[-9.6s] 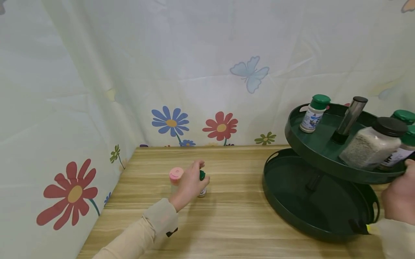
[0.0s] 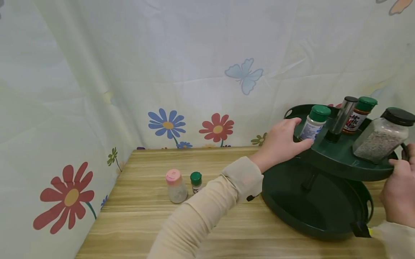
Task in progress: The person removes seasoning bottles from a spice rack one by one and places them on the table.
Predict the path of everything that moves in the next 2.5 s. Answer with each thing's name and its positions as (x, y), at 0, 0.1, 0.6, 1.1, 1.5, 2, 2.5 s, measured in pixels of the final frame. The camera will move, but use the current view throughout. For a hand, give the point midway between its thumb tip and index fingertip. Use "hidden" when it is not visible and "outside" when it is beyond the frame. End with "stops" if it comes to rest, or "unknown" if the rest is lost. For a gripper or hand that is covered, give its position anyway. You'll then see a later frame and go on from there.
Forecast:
green-capped white shaker with blue label: (313, 125) (313, 125) (314, 125) (314, 125) (315, 124) (317, 124) (324, 119)
left hand: (307, 130) (309, 129) (310, 126) (314, 129) (317, 129) (317, 129) (324, 123)

